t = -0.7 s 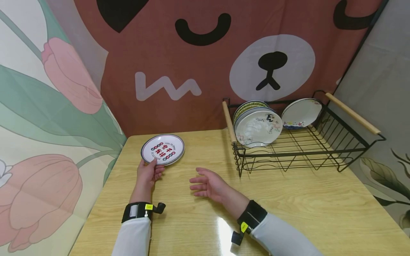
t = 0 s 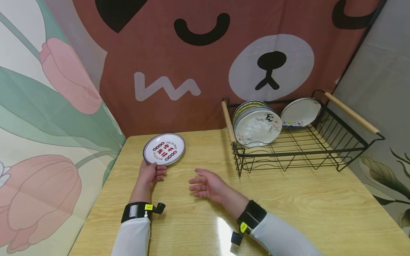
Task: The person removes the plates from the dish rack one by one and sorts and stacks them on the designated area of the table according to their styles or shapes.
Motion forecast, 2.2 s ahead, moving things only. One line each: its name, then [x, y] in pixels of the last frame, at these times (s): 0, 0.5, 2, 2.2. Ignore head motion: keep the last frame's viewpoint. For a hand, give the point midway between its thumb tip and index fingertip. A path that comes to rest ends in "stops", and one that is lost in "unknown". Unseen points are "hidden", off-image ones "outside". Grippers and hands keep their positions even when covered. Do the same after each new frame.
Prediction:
left hand: [154, 160] [155, 159] [187, 145] [200, 152]
right hand: [198, 171] [197, 173] [241, 98] [257, 97]

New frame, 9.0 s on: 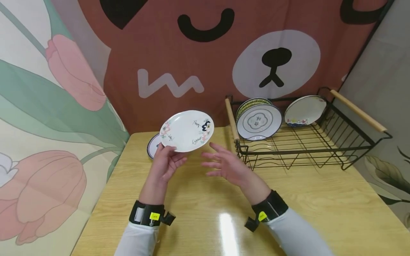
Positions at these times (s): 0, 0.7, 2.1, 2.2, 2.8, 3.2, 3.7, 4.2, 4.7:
white plate with floral cartoon print: [186, 131] [176, 139] [166, 143] stops
left hand: [176, 142] [168, 149] [159, 152] [160, 152] [157, 153] [156, 153] [155, 153] [156, 155] [147, 147]
right hand: [213, 148] [201, 155] [199, 160] [199, 160] [198, 161] [197, 163] [197, 164] [197, 164] [193, 159]

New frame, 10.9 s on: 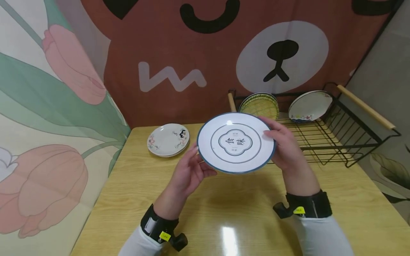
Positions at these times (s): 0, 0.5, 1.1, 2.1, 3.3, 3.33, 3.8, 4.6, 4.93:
blue-rimmed white plate with central emblem: [236, 143] [230, 144] [229, 147] [226, 145] [190, 125] [189, 125] [176, 124] [167, 135] [168, 138]
left hand: [204, 141] [203, 142] [206, 147] [205, 147] [170, 131] [169, 130] [161, 131] [156, 143] [156, 146]
right hand: [264, 122] [258, 124] [255, 124] [254, 124] [220, 128] [219, 128] [210, 132] [199, 147] [199, 151]

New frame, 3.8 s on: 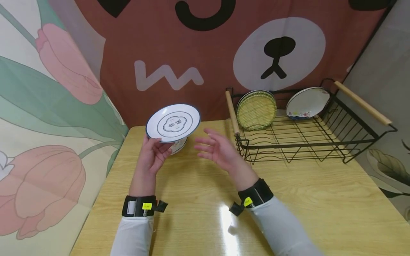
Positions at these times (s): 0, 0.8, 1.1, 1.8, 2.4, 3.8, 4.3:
blue-rimmed white plate with central emblem: [173, 123] [165, 134] stops
left hand: [159, 130] [153, 142] [154, 145] [154, 146] [155, 147] [153, 136] [174, 136]
right hand: [207, 131] [197, 146] [197, 149] [196, 153] [195, 154] [204, 131] [242, 89]

